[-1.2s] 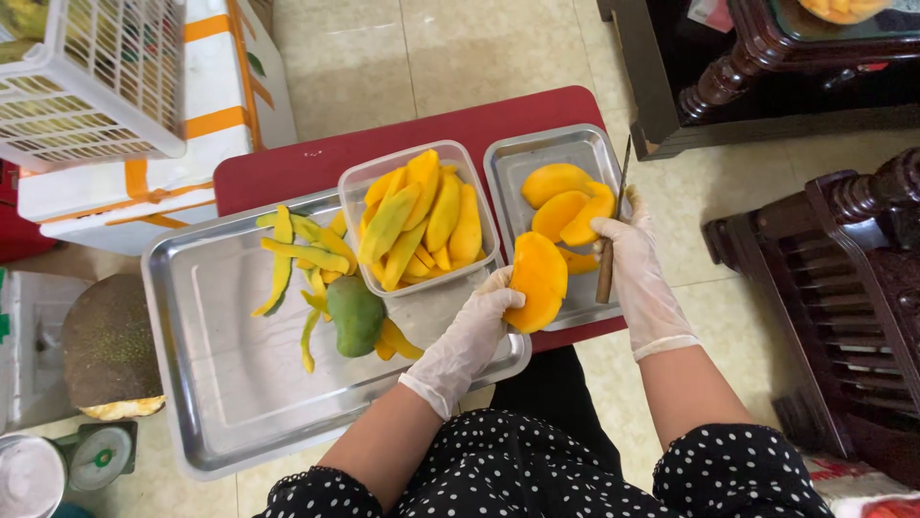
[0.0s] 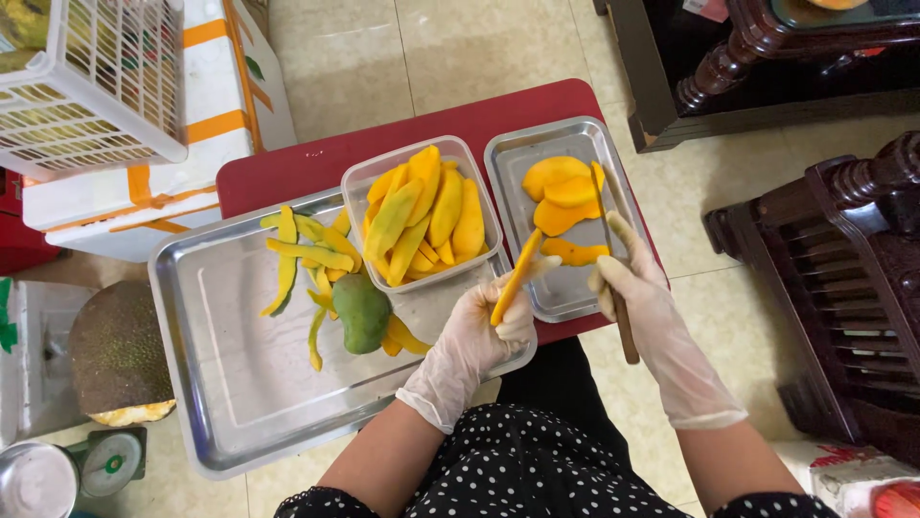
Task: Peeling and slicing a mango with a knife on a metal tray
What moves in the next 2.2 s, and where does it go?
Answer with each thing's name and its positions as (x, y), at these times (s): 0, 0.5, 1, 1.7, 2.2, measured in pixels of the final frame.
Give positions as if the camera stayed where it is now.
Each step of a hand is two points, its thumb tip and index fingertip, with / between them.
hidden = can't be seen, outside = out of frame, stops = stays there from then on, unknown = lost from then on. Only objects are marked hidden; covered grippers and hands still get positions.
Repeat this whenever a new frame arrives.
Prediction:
kitchen knife with wooden handle: (612, 265) (547, 329) (538, 291) (574, 278) (602, 259)
large peeled mango piece: (516, 278) (506, 257) (515, 256) (525, 283) (542, 306)
thin mango strip: hidden hidden hidden (559, 255) (590, 257)
left hand: (505, 293)/(521, 271) (504, 279)/(505, 254) (511, 279)/(511, 268) (510, 305)/(533, 272) (513, 320)/(566, 300)
right hand: (602, 262)/(611, 218) (556, 363)/(566, 286) (535, 313)/(551, 241) (561, 266)/(553, 225) (593, 233)/(577, 215)

